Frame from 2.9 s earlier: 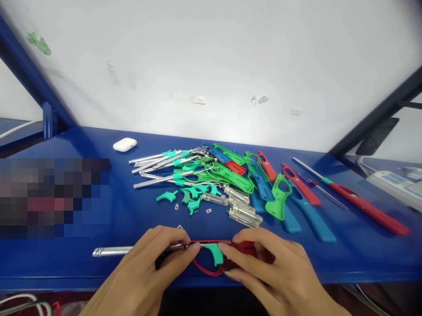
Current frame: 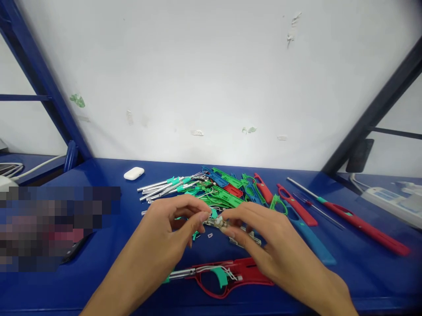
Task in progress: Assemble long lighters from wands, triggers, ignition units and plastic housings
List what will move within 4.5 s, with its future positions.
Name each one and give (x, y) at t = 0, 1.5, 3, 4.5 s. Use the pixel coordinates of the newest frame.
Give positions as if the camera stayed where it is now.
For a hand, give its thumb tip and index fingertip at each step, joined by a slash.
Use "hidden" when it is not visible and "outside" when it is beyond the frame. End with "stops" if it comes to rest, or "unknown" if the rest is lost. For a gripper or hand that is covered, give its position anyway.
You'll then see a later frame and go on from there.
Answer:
clear gas canister: (228, 224) (236, 218) (248, 253) (246, 258)
small white plastic clip: (210, 213) (223, 219) (236, 259) (233, 264)
left hand: (212, 212)/(212, 222) (214, 210)/(199, 221) (202, 268)/(224, 258) (206, 270)/(226, 260)
right hand: (225, 229)/(218, 226) (243, 221)/(229, 216) (242, 264)/(236, 256) (241, 267)/(235, 265)

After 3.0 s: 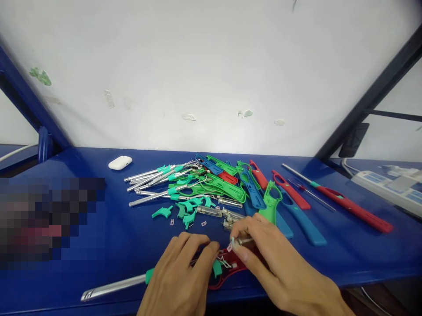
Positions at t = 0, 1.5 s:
right hand: (236, 251)/(230, 244) (235, 254)/(229, 253)

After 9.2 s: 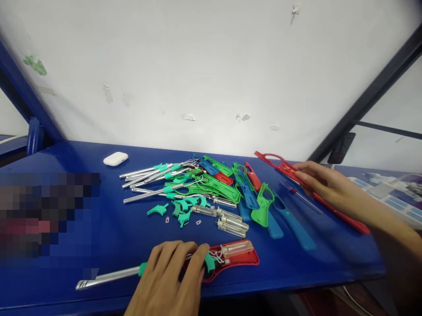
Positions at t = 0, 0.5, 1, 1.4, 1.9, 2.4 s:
red housing cover half: (290, 172) (263, 214) (243, 244) (223, 260) stops
right hand: (295, 171)/(289, 175) (279, 206)/(272, 237) (260, 247)/(244, 225) (244, 278)/(228, 244) (236, 264)/(222, 244) (237, 266)/(223, 246)

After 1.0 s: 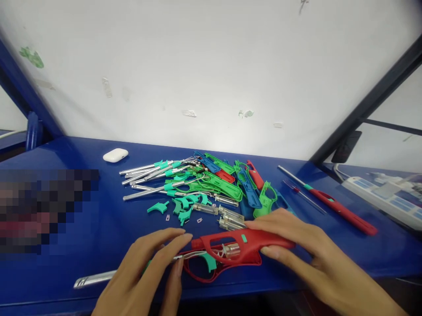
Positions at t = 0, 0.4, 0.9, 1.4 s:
red housing cover half: (245, 244) (225, 260) stops
left hand: (174, 259)/(190, 237) (174, 274)/(190, 252) (164, 269)/(189, 252) (146, 276)/(194, 248)
right hand: (264, 248)/(247, 224) (245, 278)/(230, 244) (237, 264)/(224, 243) (239, 265)/(224, 245)

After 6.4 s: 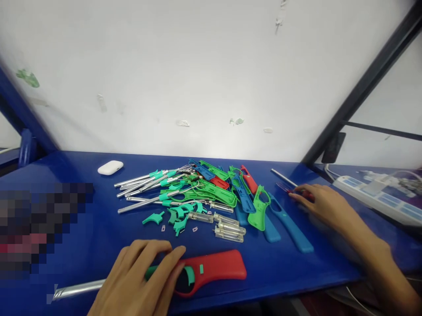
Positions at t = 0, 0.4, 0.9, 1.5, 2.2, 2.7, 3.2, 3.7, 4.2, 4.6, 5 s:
red lighter body with metal wand and green trigger: (170, 273) (173, 272) (173, 272) (176, 272) (166, 265) (178, 262) (167, 259) stops
red housing cover half: (206, 268) (206, 268) (206, 268) (202, 268) (191, 262) stops
screwdriver with translucent purple handle: (290, 193) (306, 188) (284, 248) (254, 282) (246, 259) (273, 232) (268, 238) (260, 249) (260, 250) (267, 254) (258, 240)
left hand: (167, 261)/(183, 244) (172, 232)/(182, 235) (160, 237)/(179, 226) (169, 258)/(180, 262) (174, 258)/(180, 252) (205, 243)/(216, 243) (201, 245)/(210, 235) (199, 251)/(212, 226) (202, 249)/(217, 223) (209, 253)/(224, 227) (221, 246)/(233, 221)
right hand: (290, 195)/(295, 193) (307, 191)/(304, 191) (270, 250)/(260, 232) (228, 274)/(223, 257) (238, 269)/(228, 253) (288, 229)/(280, 224) (286, 234)/(276, 232) (274, 250)/(269, 244) (274, 249)/(271, 242) (281, 260)/(278, 245) (260, 247)/(267, 228)

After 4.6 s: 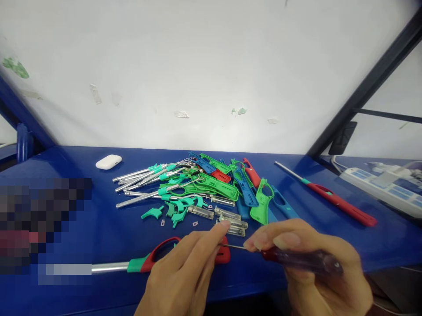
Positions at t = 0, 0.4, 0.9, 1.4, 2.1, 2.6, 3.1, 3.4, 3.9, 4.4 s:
screwdriver with translucent purple handle: (274, 255) (263, 238) (246, 228) (231, 225) (237, 226) (237, 226) (237, 232) (243, 229) (251, 217) (245, 220)
left hand: (210, 249)/(226, 223) (222, 241)/(235, 216) (220, 245)/(232, 230) (220, 248)/(229, 242) (220, 253)/(230, 239) (220, 254)/(229, 236) (220, 255)/(228, 240) (220, 254)/(228, 241) (223, 253)/(226, 237) (224, 253)/(226, 234)
right hand: (289, 260)/(288, 245) (264, 244)/(275, 227) (249, 233)/(243, 216) (238, 219)/(227, 201) (241, 221)/(229, 207) (244, 221)/(229, 210) (249, 221)/(220, 212) (257, 219)/(226, 206) (242, 224)/(237, 221) (249, 215)/(224, 199)

